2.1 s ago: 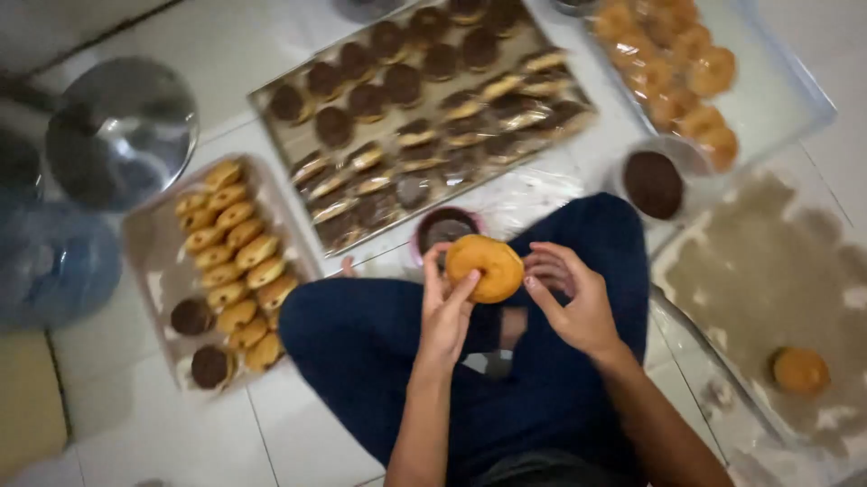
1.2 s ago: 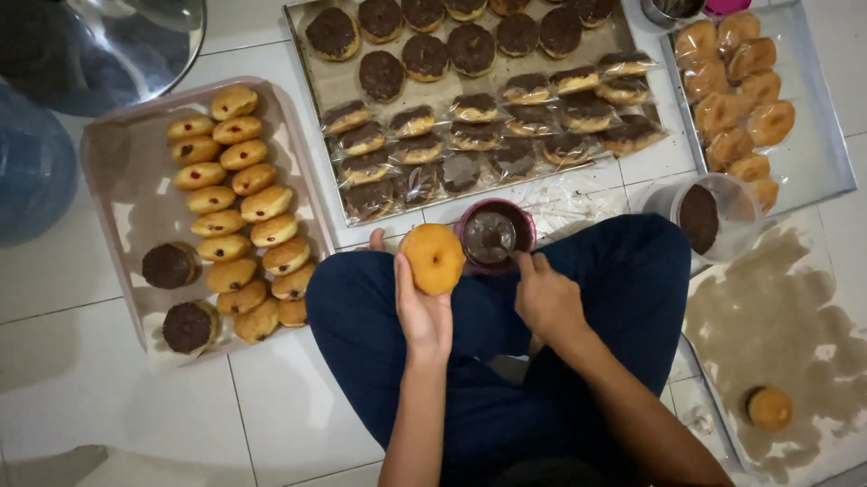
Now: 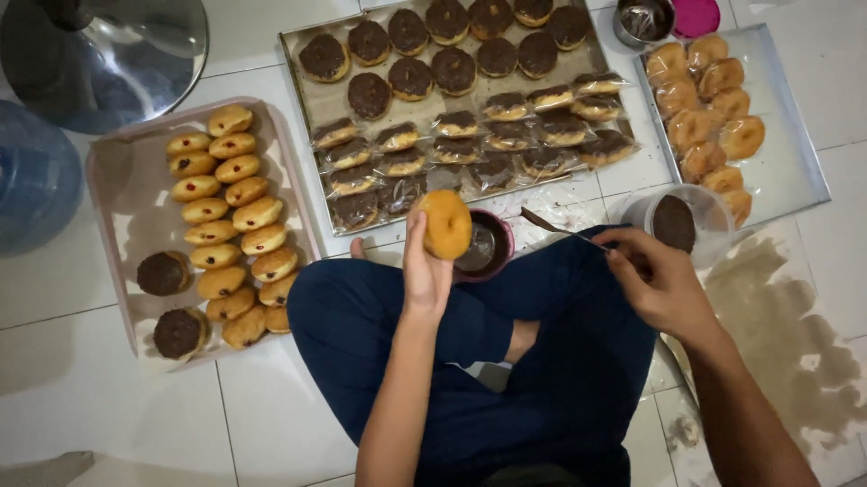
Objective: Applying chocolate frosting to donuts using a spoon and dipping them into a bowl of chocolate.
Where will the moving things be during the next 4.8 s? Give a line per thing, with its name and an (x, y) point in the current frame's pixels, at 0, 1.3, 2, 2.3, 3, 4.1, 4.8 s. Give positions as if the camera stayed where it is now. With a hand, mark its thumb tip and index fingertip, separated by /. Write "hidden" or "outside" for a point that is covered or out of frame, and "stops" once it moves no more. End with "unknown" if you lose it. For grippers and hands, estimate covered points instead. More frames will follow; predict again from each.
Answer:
ring donut: (442, 225) (490, 227) (481, 216) (478, 220) (501, 224) (488, 217) (507, 226)
metal spoon: (565, 231) (550, 249) (538, 254) (563, 228) (570, 218) (559, 245) (598, 225)
left hand: (420, 211)/(423, 194) (456, 214)/(491, 193) (439, 212)/(462, 179) (438, 213)/(460, 180) (465, 216)/(498, 183) (449, 213)/(477, 176) (470, 216)/(492, 184)
right hand: (615, 254)/(596, 238) (601, 274)/(590, 270) (589, 276)/(582, 276) (615, 250)/(603, 252) (618, 249)/(607, 233) (601, 267)/(624, 287) (655, 250)/(641, 238)

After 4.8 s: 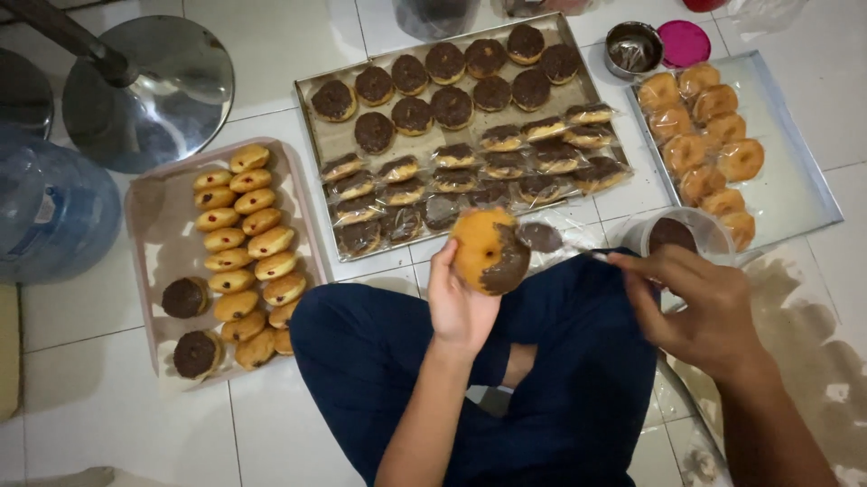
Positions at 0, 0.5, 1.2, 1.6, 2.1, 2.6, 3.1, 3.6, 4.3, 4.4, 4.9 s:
ring donut: (489, 250) (497, 251) (420, 261) (391, 275) (429, 253) (476, 256) (473, 255) (471, 252) (472, 245) (469, 243) (399, 268)
metal spoon: (572, 248) (578, 254) (521, 248) (502, 267) (558, 249) (526, 248) (549, 260) (532, 287) (523, 283) (534, 274) (499, 276)
left hand: (454, 241)/(475, 211) (461, 239)/(488, 210) (379, 255)/(407, 225) (351, 273)/(375, 241) (391, 251)/(415, 219) (440, 248)/(466, 216) (435, 246)/(462, 211) (434, 245)/(460, 212) (432, 265)/(445, 230) (429, 261)/(439, 227) (364, 280)/(376, 250)
right hand: (627, 271)/(611, 259) (635, 282)/(615, 266) (555, 268)/(545, 260) (523, 279)/(518, 271) (609, 265)/(591, 255) (580, 274)/(561, 258) (604, 287)/(586, 271) (593, 307)/(570, 297) (574, 302)/(560, 303) (590, 296)/(576, 295) (508, 288)/(506, 282)

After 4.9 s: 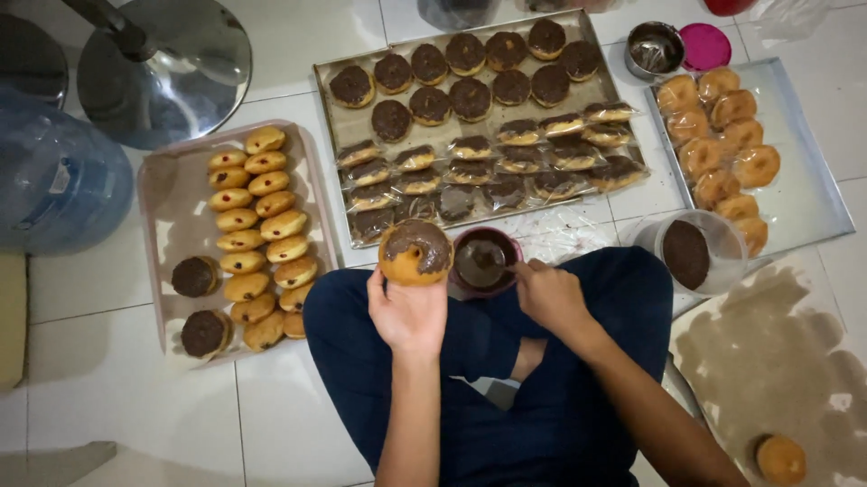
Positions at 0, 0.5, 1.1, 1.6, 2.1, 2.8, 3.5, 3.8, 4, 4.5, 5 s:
ring donut: (416, 253) (433, 250) (466, 226) (482, 225) (480, 225) (479, 231) (485, 232) (487, 233) (487, 231) (489, 231) (490, 241)
metal spoon: (512, 268) (556, 254) (584, 254) (560, 242) (558, 239) (561, 242) (553, 262) (545, 272) (528, 271) (549, 260) (565, 256)
left hand: (380, 263)/(394, 234) (398, 261)/(411, 234) (434, 236)/(452, 210) (450, 235)/(465, 203) (450, 238)/(463, 206) (447, 240)/(464, 211) (450, 239)/(463, 201) (455, 237)/(467, 199) (454, 241)/(467, 203) (457, 246)/(479, 199) (458, 254)/(477, 205)
right hand: (521, 281)/(518, 274) (594, 269)/(575, 258) (636, 274)/(618, 266) (595, 267)/(583, 256) (599, 267)/(586, 262) (607, 268)/(592, 256) (599, 284)/(583, 279) (595, 294)/(579, 289) (579, 295)/(565, 291) (602, 282)/(584, 269) (615, 278)/(597, 267)

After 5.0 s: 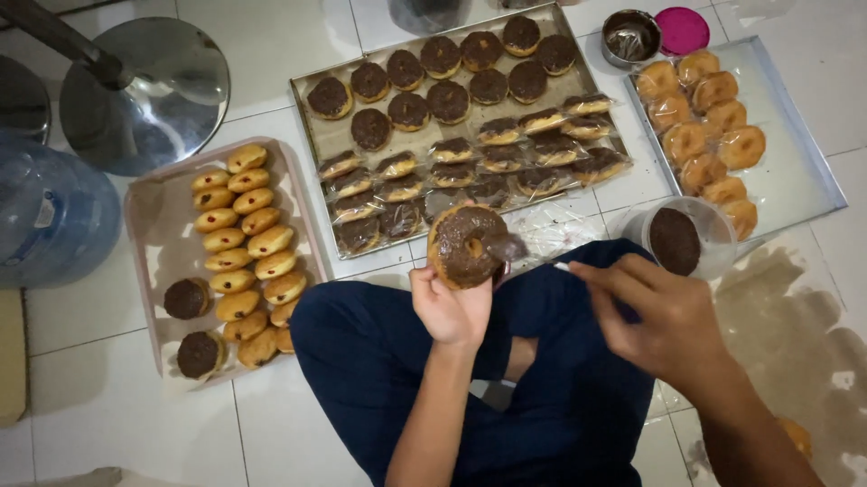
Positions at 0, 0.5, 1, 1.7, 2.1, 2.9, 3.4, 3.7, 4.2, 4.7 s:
metal spoon: (539, 258) (539, 250) (535, 271) (508, 277) (519, 276) (525, 242) (535, 245) (534, 228) (512, 255) (518, 265)
left hand: (436, 262)/(452, 211) (441, 262)/(460, 210) (431, 256)/(450, 208) (434, 247)/(445, 202) (424, 247)/(435, 201) (436, 256)/(456, 213) (438, 258)/(458, 215) (433, 257)/(453, 212) (431, 255)/(439, 208) (440, 263)/(456, 214)
right hand: (591, 277)/(572, 268) (591, 271)/(578, 263) (594, 299)/(568, 282) (565, 301)/(548, 296) (578, 295)/(554, 284) (573, 261)/(551, 244) (590, 262)/(559, 251) (591, 254)/(570, 240) (567, 275)/(545, 262) (581, 289)/(549, 267)

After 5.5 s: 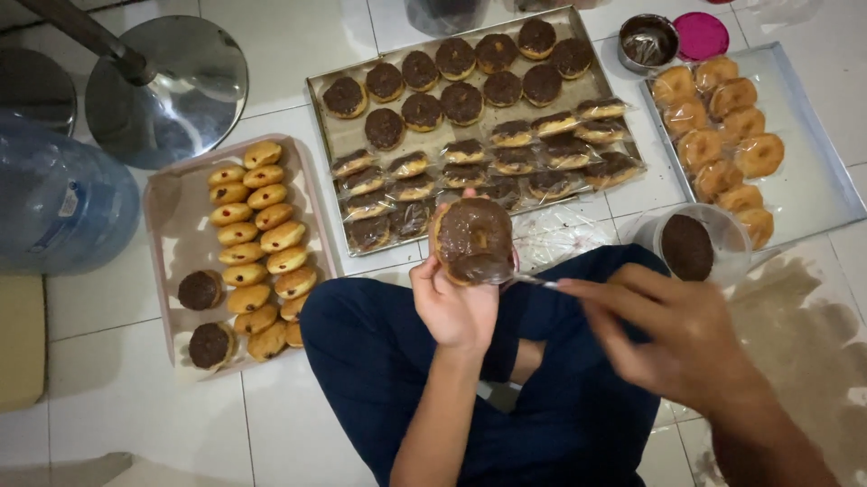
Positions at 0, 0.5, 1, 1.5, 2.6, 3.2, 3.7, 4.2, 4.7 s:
ring donut: (471, 241) (464, 240) (466, 248) (462, 259) (475, 260) (479, 259) (486, 265) stops
metal spoon: (519, 277) (534, 273) (530, 273) (549, 269) (511, 302) (530, 282) (537, 265) (529, 278) (532, 291)
left hand: (434, 254)/(445, 206) (423, 246)/(454, 201) (425, 251)/(456, 208) (426, 258)/(452, 215) (432, 258)/(462, 219) (437, 261)/(465, 220) (448, 267)/(472, 222) (456, 265)/(484, 226) (452, 268)/(477, 229)
right hand: (588, 298)/(558, 282) (599, 293)/(572, 280) (591, 295)/(568, 282) (606, 291)/(587, 277) (570, 321)/(545, 305) (588, 304)/(568, 293) (581, 285)/(563, 276) (583, 299)/(564, 285) (588, 310)/(566, 298)

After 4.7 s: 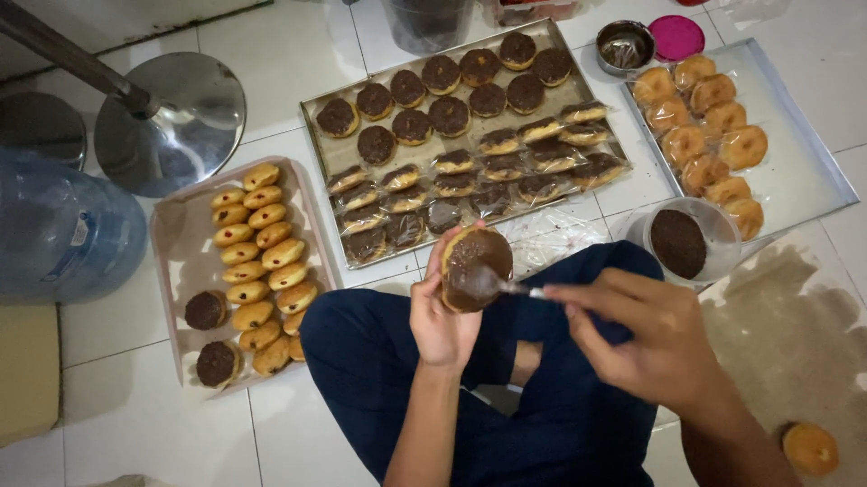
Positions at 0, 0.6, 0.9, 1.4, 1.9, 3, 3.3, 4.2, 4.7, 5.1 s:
ring donut: (475, 268) (467, 261) (459, 259) (451, 263) (464, 278) (459, 273) (541, 269) (804, 275) (838, 274) (737, 265)
metal spoon: (512, 287) (499, 301) (501, 296) (520, 260) (516, 258) hidden hidden hidden hidden hidden
clear plastic tub of chocolate sprinkles: (685, 241) (685, 241) (685, 241) (685, 241) (685, 241) (685, 241) (685, 241) (684, 240) (704, 244) (669, 245)
left hand: (439, 271)/(460, 232) (427, 262)/(447, 226) (420, 265)/(437, 221) (414, 258)/(431, 232) (423, 280)/(442, 251) (428, 288)/(430, 247) (506, 284)/(503, 239) (639, 218)/(644, 218) (652, 228)/(652, 222) (639, 228)/(624, 228)
right hand: (566, 302)/(543, 292) (559, 316)/(534, 306) (556, 310)/(532, 301) (571, 279)/(553, 268) (564, 278)/(543, 266) (514, 310)/(511, 261) (559, 301)/(575, 252) (830, 294)/(796, 266) outside/(839, 263) (758, 276)/(765, 256)

